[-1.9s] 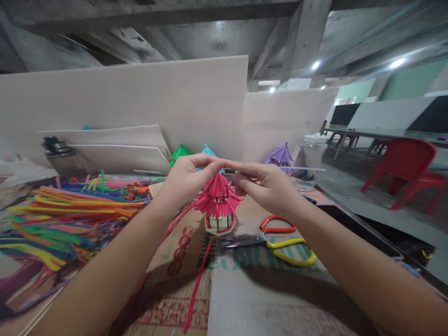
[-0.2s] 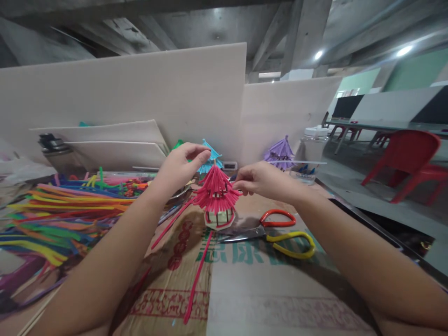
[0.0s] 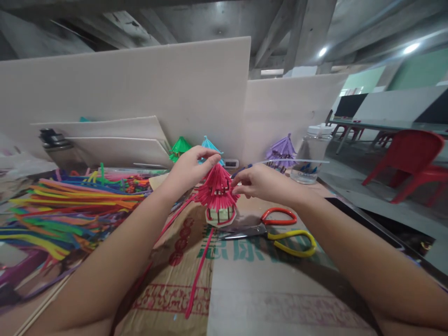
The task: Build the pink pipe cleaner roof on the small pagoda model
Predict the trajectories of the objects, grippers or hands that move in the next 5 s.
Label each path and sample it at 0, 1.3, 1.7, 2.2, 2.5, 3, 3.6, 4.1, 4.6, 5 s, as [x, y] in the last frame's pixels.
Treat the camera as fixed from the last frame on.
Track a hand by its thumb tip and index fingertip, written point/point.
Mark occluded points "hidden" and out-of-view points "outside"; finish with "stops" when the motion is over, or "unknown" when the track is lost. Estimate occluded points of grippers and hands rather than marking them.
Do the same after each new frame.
left hand: [220, 155]/[219, 157] [223, 160]/[223, 167] [223, 160]/[223, 166] [222, 161]/[221, 166] [223, 161]/[222, 167] [223, 159]/[221, 166] [224, 160]/[223, 165] [224, 160]/[225, 165] [223, 160]/[222, 166] [223, 154]/[225, 148]
right hand: [234, 190]/[233, 193] [229, 187]/[226, 181] [225, 185]/[224, 182] [229, 183]/[229, 189] [231, 170]/[231, 175] [272, 131]/[279, 144] [255, 206]/[249, 205] [235, 212]/[232, 211] [265, 169]/[270, 178] [261, 177]/[255, 173]

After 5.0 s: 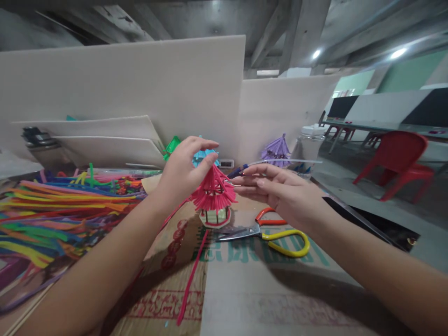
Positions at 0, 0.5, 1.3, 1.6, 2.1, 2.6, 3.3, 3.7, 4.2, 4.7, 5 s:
left hand: [217, 155]/[218, 148] [247, 195]/[257, 183] [250, 190]/[250, 192] [233, 186]/[241, 190] [247, 188]/[245, 191] [249, 198]/[249, 191] [221, 167]/[206, 191] [214, 157]/[206, 174] [216, 166]/[213, 168] [214, 161]/[214, 162] [213, 160]/[214, 163]
right hand: [254, 178]/[248, 174] [254, 182]/[244, 169] [251, 189]/[239, 176] [250, 189]/[240, 176] [247, 191]/[237, 179] [260, 174]/[251, 169] [264, 164]/[262, 165] [242, 208]/[239, 208] [241, 206]/[240, 210] [233, 221]/[236, 224] [200, 260]/[202, 261]

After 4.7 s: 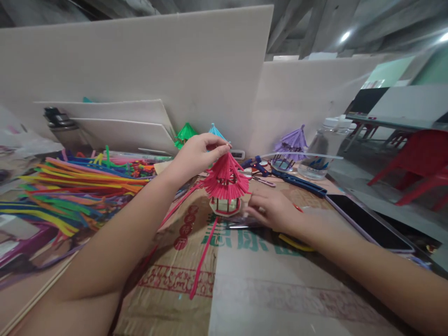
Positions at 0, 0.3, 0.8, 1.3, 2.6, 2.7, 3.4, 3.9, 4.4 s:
pink-roofed pagoda model: [226, 184] [226, 184] [226, 184] [226, 184] [210, 170] [210, 173] [212, 172] [206, 166] [204, 160]
pink pipe cleaner: [203, 256] [203, 256] [236, 209] [225, 167] hidden hidden hidden hidden hidden
left hand: [230, 147]/[229, 149] [230, 147]/[230, 150] [243, 147]/[240, 160] [234, 142]/[243, 142] [215, 139]/[207, 151] [216, 140]/[208, 152] [218, 140]/[211, 151] [208, 130]/[204, 143] [202, 123]/[199, 138]
right hand: [245, 210]/[247, 213] [211, 244]/[213, 245] [242, 194]/[233, 189] [245, 187]/[247, 194] [233, 245]/[226, 210] [231, 282]/[210, 270] [307, 260]/[278, 242] [207, 243]/[205, 217] [180, 259]/[173, 234]

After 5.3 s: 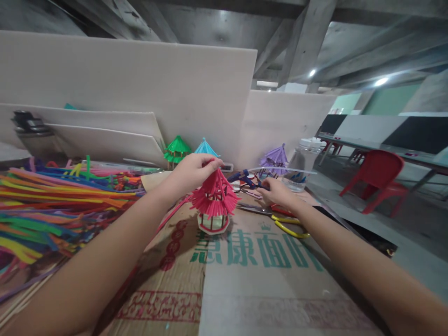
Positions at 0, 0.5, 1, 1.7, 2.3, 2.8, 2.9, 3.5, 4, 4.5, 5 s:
blue hot glue gun: [244, 177] [243, 177] [247, 175] [263, 169] [255, 175] stops
right hand: [257, 189]/[261, 188] [244, 183]/[246, 180] unknown

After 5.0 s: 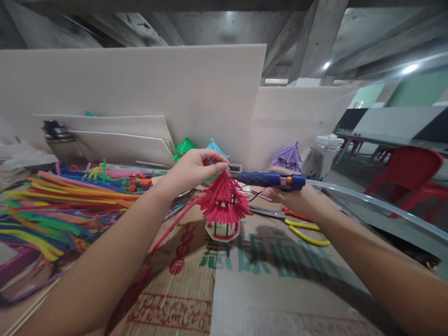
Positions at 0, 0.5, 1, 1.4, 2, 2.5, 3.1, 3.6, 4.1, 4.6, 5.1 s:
blue hot glue gun: [268, 180] [267, 181] [267, 183] [266, 184] [264, 188] [261, 191] [264, 188] [262, 191] [263, 187] [265, 184] [267, 180]
left hand: [229, 166]/[227, 168] [229, 165]/[226, 167] [226, 163]/[222, 166] [223, 162]/[220, 164] [222, 161]/[219, 164] [221, 161]/[217, 163] [221, 162]/[217, 164] [222, 161]/[218, 164] [224, 162]/[220, 165] [226, 164]/[223, 167] [227, 165]/[224, 168]
right hand: [257, 192]/[268, 187] [255, 195]/[263, 188] [253, 197]/[262, 189] [252, 199]/[260, 190] [253, 202]/[258, 192] [253, 205]/[256, 196] [255, 202]/[260, 192] [253, 206]/[257, 194] [253, 202]/[256, 192] [254, 198]/[259, 189] [256, 193]/[262, 189]

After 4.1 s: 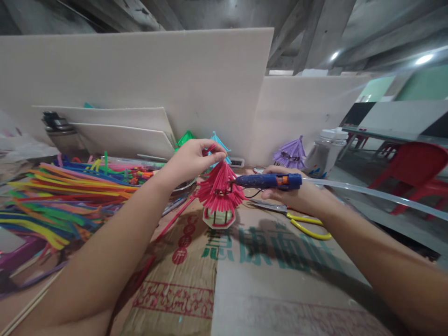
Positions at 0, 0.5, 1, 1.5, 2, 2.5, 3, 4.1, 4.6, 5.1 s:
pink pipe cleaner: hidden hidden hidden hidden hidden hidden hidden hidden [215, 159] [226, 181]
blue hot glue gun: [267, 181] [269, 178] [271, 173] [274, 172] [275, 172] [273, 174] [272, 176] [262, 167] [253, 171] [255, 171]
left hand: [226, 155]/[222, 158] [229, 156]/[225, 160] [230, 157]/[226, 161] [231, 158]/[228, 162] [233, 159]/[230, 162] [231, 158]/[229, 161] [230, 158]/[227, 160] [217, 128]/[218, 140] [234, 131]/[220, 145] [231, 131]/[223, 144]
right hand: [256, 195]/[259, 186] [257, 191]/[262, 183] [260, 186]/[265, 182] [261, 184]/[270, 177] [260, 185]/[271, 176] [260, 186]/[271, 180] [259, 189]/[268, 182] [256, 173]/[260, 173] [251, 175]/[252, 173] [268, 184]/[269, 186]

